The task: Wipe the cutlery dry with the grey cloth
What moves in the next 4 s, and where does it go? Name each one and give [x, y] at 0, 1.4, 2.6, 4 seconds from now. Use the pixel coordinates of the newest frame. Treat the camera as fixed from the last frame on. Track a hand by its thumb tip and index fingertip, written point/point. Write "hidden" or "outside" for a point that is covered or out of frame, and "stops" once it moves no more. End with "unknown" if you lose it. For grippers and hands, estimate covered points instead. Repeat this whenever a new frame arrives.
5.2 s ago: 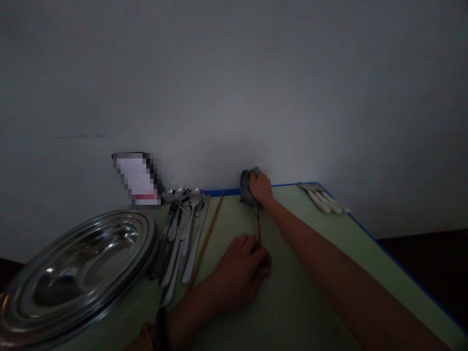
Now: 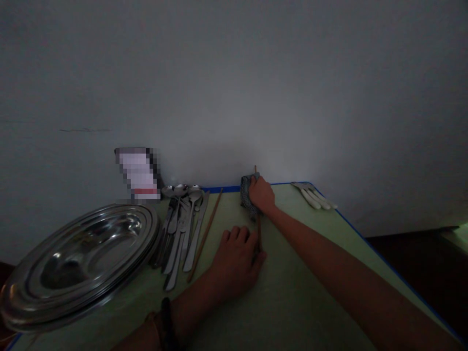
grey cloth: [246, 195] [245, 213] hidden [257, 201]
wooden chopstick: [258, 214] [257, 213] [251, 229] [258, 220]
left hand: [262, 254]/[257, 249] [261, 253]/[257, 253] [253, 244]/[251, 242] [255, 245]/[254, 248]
right hand: [252, 177]/[253, 183] [252, 196]/[253, 203] unknown

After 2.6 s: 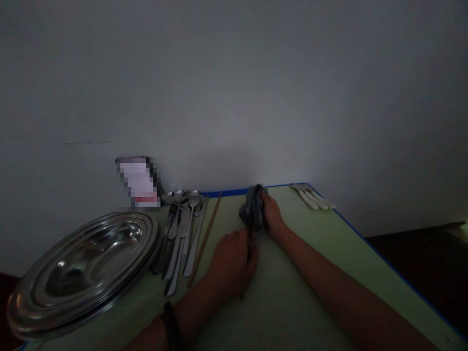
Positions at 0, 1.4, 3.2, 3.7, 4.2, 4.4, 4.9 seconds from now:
grey cloth: hidden [257, 203] hidden [248, 210] [256, 206] [251, 202] [244, 210]
wooden chopstick: [251, 232] [258, 223] [260, 224] [253, 214] [251, 207] [246, 199] [247, 213]
left hand: [253, 247]/[251, 245] [255, 248]/[254, 251] [255, 248]/[256, 249] [257, 246]/[255, 249] [249, 231]/[250, 234] [247, 226]/[250, 233] [256, 236]/[253, 253]

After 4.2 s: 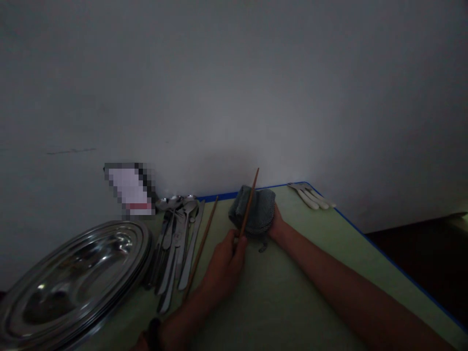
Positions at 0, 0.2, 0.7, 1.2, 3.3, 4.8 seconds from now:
grey cloth: [253, 210] [248, 206] [241, 214] [242, 216] hidden [249, 213]
wooden chopstick: [247, 211] [242, 203] [243, 218] [244, 221] [258, 228] [254, 221]
left hand: [247, 237]/[248, 240] [244, 232]/[248, 238] [254, 243]/[251, 261] [255, 244]/[250, 265] [265, 266]/[260, 268] [267, 267]/[258, 267]
right hand: [259, 192]/[249, 194] [259, 195]/[248, 195] [243, 199]/[238, 203] [243, 201]/[242, 207] unknown

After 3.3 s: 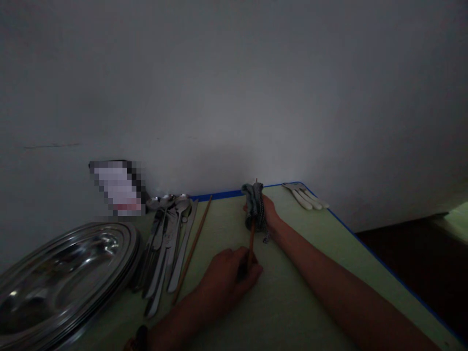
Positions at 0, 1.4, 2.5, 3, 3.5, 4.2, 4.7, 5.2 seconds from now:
grey cloth: hidden [244, 214] [263, 206] [271, 202] [261, 208] [246, 217] [242, 222] [243, 204]
wooden chopstick: [252, 229] [249, 223] [251, 224] [262, 236] [270, 242] [248, 218] stops
left hand: [259, 269]/[254, 271] [261, 270]/[252, 270] [248, 275]/[245, 278] [249, 290]/[246, 291] [255, 301]/[251, 296] [250, 257]/[251, 267] [255, 265]/[253, 270] [261, 271]/[253, 273]

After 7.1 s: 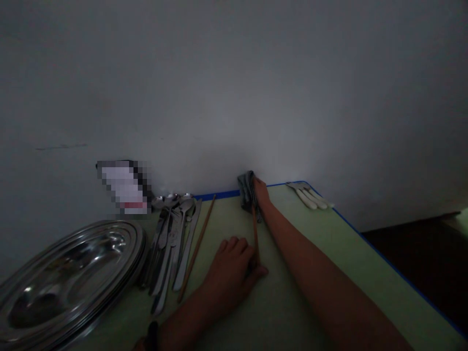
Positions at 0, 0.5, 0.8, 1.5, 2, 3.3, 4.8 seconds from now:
grey cloth: [247, 190] [247, 192] [249, 190] [241, 188] [245, 221] [240, 197] [256, 227]
wooden chopstick: [254, 222] [256, 221] [256, 220] [252, 218] [251, 216] [252, 217] [266, 197]
left hand: [264, 270]/[254, 268] [261, 270]/[257, 266] [261, 269]/[257, 266] [259, 266]/[256, 265] [259, 267]/[254, 265] [260, 269]/[250, 272] [254, 253]/[252, 268]
right hand: [252, 176]/[248, 184] [251, 177]/[247, 184] [251, 176]/[244, 183] [244, 170]/[239, 180] [247, 200]/[246, 205] [242, 179]/[244, 184] [265, 188]/[253, 188]

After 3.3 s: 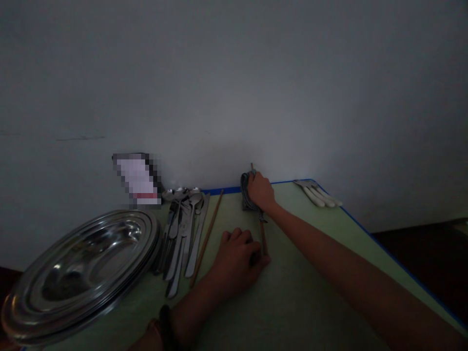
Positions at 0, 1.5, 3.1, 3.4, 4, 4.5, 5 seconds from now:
grey cloth: [248, 191] [264, 220] [264, 220] [264, 220] [252, 216] [253, 215] [256, 220]
wooden chopstick: [260, 211] [276, 190] [322, 215] stops
wooden chopstick: [208, 237] [208, 237] [208, 237] [208, 237] [214, 229] [230, 244] [243, 245]
left hand: [267, 260]/[258, 262] [262, 244]/[260, 258] [267, 253]/[262, 264] [266, 247]/[262, 258] [230, 240]/[225, 238] [227, 251]/[229, 257] [245, 247]/[240, 254]
right hand: [250, 174]/[252, 179] [275, 182]/[263, 182] [318, 211]/[319, 209] [295, 205]/[299, 209] [250, 222]/[253, 208] [251, 219]/[255, 212] [253, 218]/[256, 216]

